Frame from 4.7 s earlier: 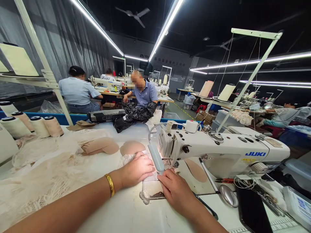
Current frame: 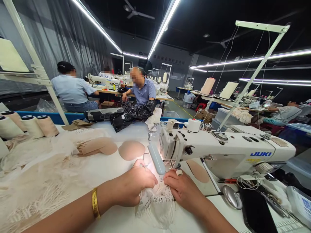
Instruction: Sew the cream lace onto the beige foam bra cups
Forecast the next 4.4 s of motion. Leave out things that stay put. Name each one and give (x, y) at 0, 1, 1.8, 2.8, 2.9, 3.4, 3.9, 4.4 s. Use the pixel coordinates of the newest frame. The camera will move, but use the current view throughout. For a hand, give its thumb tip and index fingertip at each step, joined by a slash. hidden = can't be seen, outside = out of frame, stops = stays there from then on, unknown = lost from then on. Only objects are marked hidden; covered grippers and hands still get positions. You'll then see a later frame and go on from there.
beige foam bra cup with cream lace: (155, 193) (151, 182) (157, 181) (156, 178) stops
right hand: (175, 184)/(168, 189) (167, 184)/(162, 179) (175, 189)/(168, 192) (168, 179)/(161, 179) (167, 179)/(161, 179) (169, 177)/(164, 180) (172, 172)/(169, 175) (172, 173)/(168, 174)

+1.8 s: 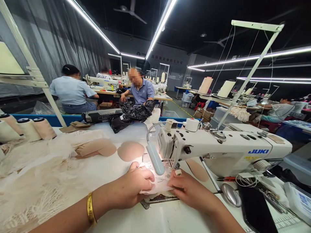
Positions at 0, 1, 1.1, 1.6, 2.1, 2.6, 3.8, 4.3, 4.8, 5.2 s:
beige foam bra cup with cream lace: (156, 182) (156, 179) (156, 178) (155, 178) (156, 178) (156, 178) (148, 166) (145, 162) stops
cream lace piece: hidden hidden hidden hidden hidden hidden hidden hidden (105, 215) outside
left hand: (144, 194)/(146, 196) (143, 181)/(154, 185) (143, 180)/(154, 184) (144, 181)/(152, 184) (148, 179)/(154, 183) (147, 180)/(155, 184) (153, 184)/(151, 185) (143, 192)/(145, 183) outside (87, 227)/(89, 213)
right hand: (175, 189)/(168, 192) (167, 179)/(161, 179) (167, 179)/(161, 179) (169, 178)/(164, 180) (172, 172)/(168, 175) (172, 173)/(168, 174) (167, 183)/(159, 183) (167, 180)/(161, 180) (160, 194)/(155, 198) (130, 215)/(128, 208)

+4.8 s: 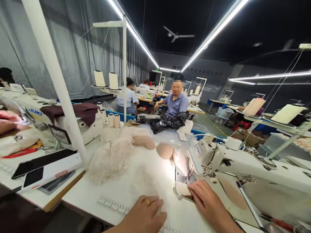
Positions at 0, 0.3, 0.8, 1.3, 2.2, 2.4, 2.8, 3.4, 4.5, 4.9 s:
cream lace piece: (147, 188) (158, 200) (157, 182) (161, 196) (155, 197) (156, 204) (155, 194) (157, 196) (163, 185) (172, 183)
beige foam bra cup: (146, 141) (146, 141) (146, 141) (146, 141) (146, 141) (146, 141) (146, 142) (149, 160) (165, 186) (171, 183)
left hand: (158, 229)/(164, 213) (146, 184)/(144, 178) (157, 188)/(158, 186) (160, 182)/(156, 183) (160, 181)/(152, 180) (159, 178)/(151, 184) (141, 142)/(143, 139) (163, 154)/(159, 155) (165, 215)/(170, 187) unknown
right hand: (192, 190)/(187, 191) (171, 191)/(168, 187) unknown

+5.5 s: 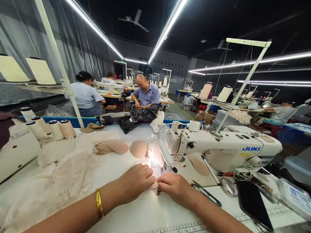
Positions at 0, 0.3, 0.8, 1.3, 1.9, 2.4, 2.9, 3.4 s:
cream lace piece: (153, 189) (156, 190) (158, 190) (159, 189) (159, 184) (160, 175) (158, 173) (141, 165)
beige foam bra cup: (152, 184) (156, 180) (161, 177) (161, 177) (161, 175) (161, 168) (159, 169) (145, 166)
left hand: (146, 183)/(145, 187) (152, 182)/(148, 186) (154, 181)/(156, 187) (155, 181)/(158, 184) (158, 181)/(161, 184) (163, 172)/(162, 176) (161, 170)/(161, 173) (151, 169)/(157, 167)
right hand: (161, 183)/(160, 190) (166, 179)/(159, 183) (170, 183)/(163, 187) (172, 183)/(165, 187) (171, 182)/(165, 184) (173, 175)/(166, 176) (172, 175)/(166, 176) (165, 177)/(161, 179)

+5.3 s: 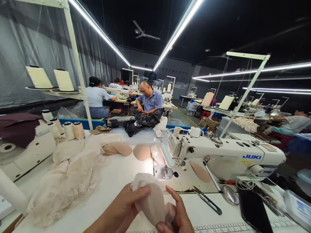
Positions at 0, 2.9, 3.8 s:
cream lace piece: (147, 190) (167, 182) (169, 176)
beige foam bra cup: (153, 202) (165, 179) (166, 174)

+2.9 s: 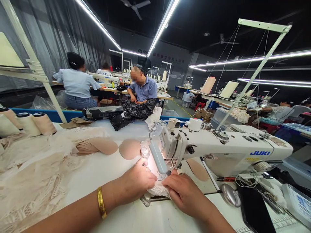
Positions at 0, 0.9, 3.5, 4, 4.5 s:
cream lace piece: (157, 186) (161, 180) (145, 161) (145, 161) (142, 157)
beige foam bra cup: (155, 183) (157, 176) (149, 168) (148, 168) (144, 161)
right hand: (172, 186)/(165, 191) (176, 178)/(167, 175) (173, 170)/(167, 172) (173, 173)/(166, 174) (171, 184)/(162, 187)

